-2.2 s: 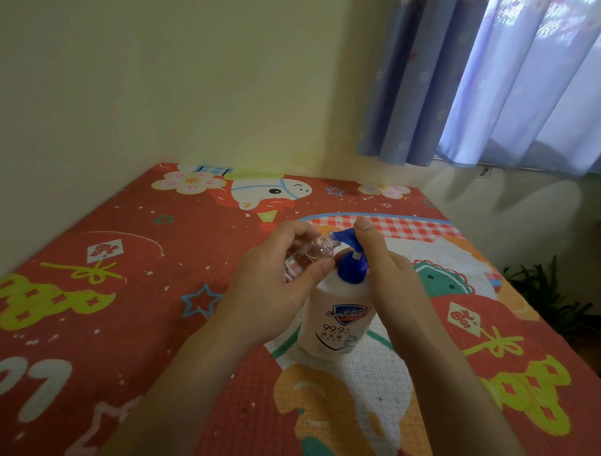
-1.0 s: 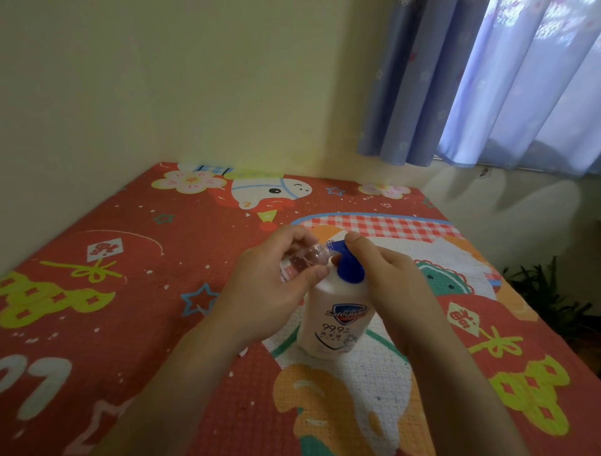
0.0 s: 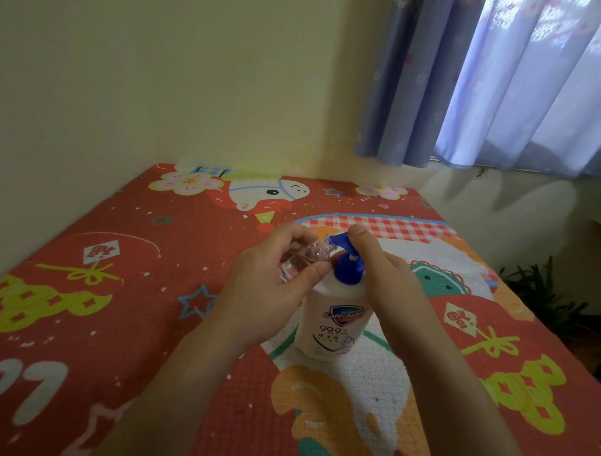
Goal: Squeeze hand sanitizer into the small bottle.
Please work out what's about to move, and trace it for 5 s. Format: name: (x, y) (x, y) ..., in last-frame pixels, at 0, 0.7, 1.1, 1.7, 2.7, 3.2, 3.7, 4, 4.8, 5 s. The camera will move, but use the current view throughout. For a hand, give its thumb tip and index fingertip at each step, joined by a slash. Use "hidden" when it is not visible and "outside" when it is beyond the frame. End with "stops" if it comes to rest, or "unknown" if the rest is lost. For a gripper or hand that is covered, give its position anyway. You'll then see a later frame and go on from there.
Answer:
left hand: (328, 263)/(322, 238) (324, 267)/(320, 244) (329, 261)/(325, 239) (328, 264)/(321, 240) (327, 263)/(322, 241) (327, 263)/(320, 239) (324, 263)/(321, 242) (326, 261)/(321, 239) (318, 255)/(319, 237) (314, 251)/(315, 235)
right hand: (353, 225)/(327, 263) (347, 231)/(324, 264) (363, 221)/(324, 262) (351, 226)/(327, 266) (367, 220)/(322, 258) (352, 224)/(324, 264) (352, 228)/(327, 264) (357, 219)/(327, 263) (328, 270)/(327, 259) (333, 267)/(332, 258)

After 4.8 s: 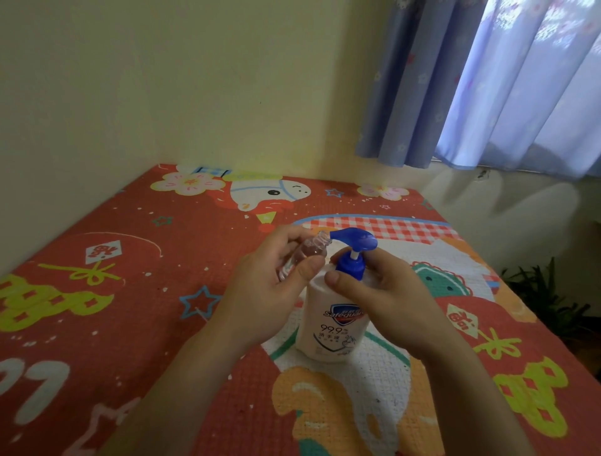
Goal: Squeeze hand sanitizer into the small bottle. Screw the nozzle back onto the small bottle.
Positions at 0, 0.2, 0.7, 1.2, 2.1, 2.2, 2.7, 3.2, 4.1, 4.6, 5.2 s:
white hand sanitizer bottle with blue pump: (338, 306) (340, 303) (361, 293) stops
small clear plastic bottle: (301, 256) (304, 249) (289, 242) (281, 245) (191, 260) (188, 264) (169, 275) (171, 281) (201, 302) (204, 305) (209, 311)
white spray nozzle with dip tube: hidden (235, 349) (235, 349) (235, 349) (235, 349) (235, 349) (228, 341) (250, 278) (233, 261) (215, 275) (220, 285)
left hand: (320, 256)/(320, 238) (315, 252)/(316, 236) (298, 239)/(293, 226) (294, 245)/(286, 230) (206, 260)/(193, 247) (203, 267)/(189, 249) (185, 280)/(167, 261) (190, 288)/(177, 267) (214, 306)/(208, 280) (219, 310)/(215, 284) (223, 314)/(221, 292)
right hand: (330, 271)/(328, 260) (334, 268)/(333, 259) (355, 258)/(360, 252) (378, 242)/(392, 208) (257, 287)/(258, 265) (245, 303)/(245, 282) (217, 335)/(230, 332) (241, 275)/(246, 268) (219, 262)/(224, 270) (217, 273)/(209, 283) (218, 284)/(223, 294)

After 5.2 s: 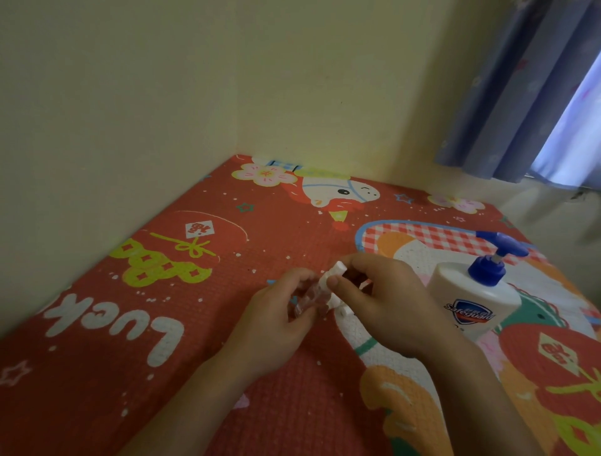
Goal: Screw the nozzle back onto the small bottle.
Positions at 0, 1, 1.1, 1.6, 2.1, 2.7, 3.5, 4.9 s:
small clear plastic bottle: (312, 297) (318, 302) (318, 302) (319, 298) (316, 297) (316, 298) (315, 294) (313, 285)
white spray nozzle with dip tube: (332, 275) (338, 280) (341, 277) (337, 278) (339, 271) (338, 272) (331, 272) (327, 260)
left hand: (323, 302)/(325, 281) (325, 308)/(331, 282) (329, 306)/(332, 283) (326, 303)/(330, 281) (326, 300)/(332, 280) (323, 303)/(328, 286) (326, 297)/(328, 280) (325, 292)/(314, 264)
right hand: (330, 274)/(330, 284) (334, 282)/(335, 289) (329, 279)/(341, 287) (335, 282)/(323, 249) (322, 273)/(327, 244) (324, 276)/(323, 244) (334, 276)/(320, 247) (321, 271)/(322, 260)

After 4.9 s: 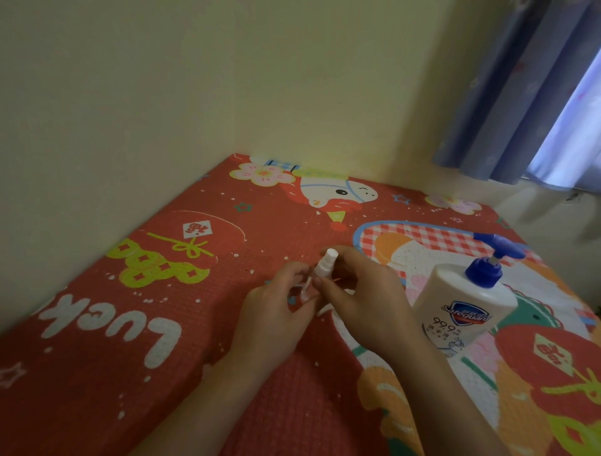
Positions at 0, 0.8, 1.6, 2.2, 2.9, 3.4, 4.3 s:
small clear plastic bottle: hidden hidden (343, 300) (354, 285) (321, 290) stops
white spray nozzle with dip tube: hidden hidden (322, 306) (333, 266) (335, 262) (360, 275) (368, 279)
left hand: (323, 293)/(312, 266) (293, 278)/(297, 281) (293, 281)/(299, 285) (315, 284)/(321, 263) (318, 297)/(323, 260) (319, 297)/(325, 261) (312, 299)/(321, 272)
right hand: (319, 273)/(320, 261) (318, 267)/(320, 256) (332, 309)/(331, 288) (336, 283)/(346, 263) (325, 282)/(324, 269) (333, 267)/(339, 274) (338, 267)/(341, 246)

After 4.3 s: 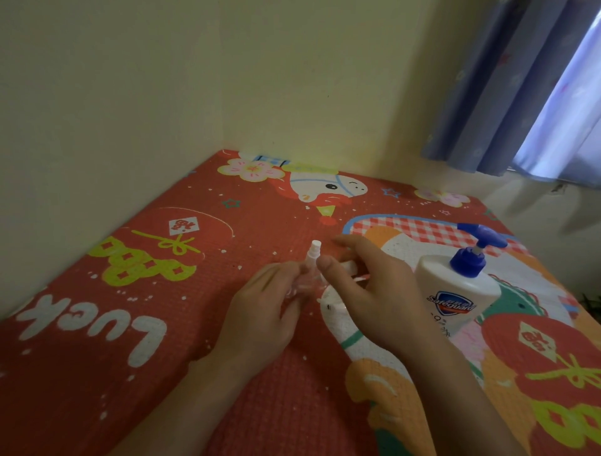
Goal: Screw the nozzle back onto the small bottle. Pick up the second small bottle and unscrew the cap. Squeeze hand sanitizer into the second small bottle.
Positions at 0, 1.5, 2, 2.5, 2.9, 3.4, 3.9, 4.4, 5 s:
white hand sanitizer bottle with blue pump: (452, 297) (452, 297) (452, 297) (452, 297) (452, 297) (452, 297) (452, 297) (444, 306) (422, 312)
small clear plastic bottle: (303, 283) (298, 277) (273, 262) (275, 265) (297, 261) (352, 260) (399, 260) (411, 258) (396, 258)
white spray nozzle with dip tube: (346, 269) (363, 260) (344, 282) (322, 320) (369, 332) stops
left hand: (299, 293)/(308, 266) (303, 286)/(298, 255) (285, 269)/(274, 240) (288, 277)/(277, 245) (313, 270)/(305, 243) (363, 269)/(356, 237) (412, 267)/(402, 236) (421, 265)/(422, 234) (408, 262)/(413, 230)
right hand: (322, 259)/(326, 239) (351, 263)/(343, 253) (337, 277)/(334, 274) (315, 310)/(321, 314) (326, 298)/(326, 289) (422, 283)/(416, 282) (493, 237)/(500, 223) (491, 237)/(461, 228) (460, 245)/(440, 237)

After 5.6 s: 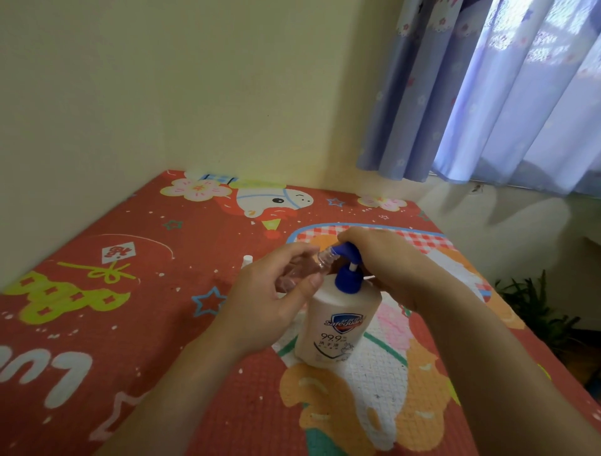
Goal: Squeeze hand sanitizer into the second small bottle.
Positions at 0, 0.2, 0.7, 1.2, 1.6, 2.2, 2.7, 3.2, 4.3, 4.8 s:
left hand: (317, 276)/(319, 248) (319, 278)/(322, 249) (314, 284)/(318, 260) (320, 278)/(326, 255) (322, 279)/(328, 256) (315, 287)/(322, 265) (322, 276)/(328, 256) (321, 278)/(326, 257) (322, 274)/(326, 249) (316, 280)/(322, 253)
right hand: (339, 236)/(337, 245) (346, 251)/(341, 254) (341, 250)/(341, 264) (332, 238)/(334, 258) (334, 239)/(334, 258) (341, 257)/(339, 254) (344, 227)/(328, 262) (346, 237)/(326, 262) (344, 233)/(324, 264) (340, 248)/(327, 262)

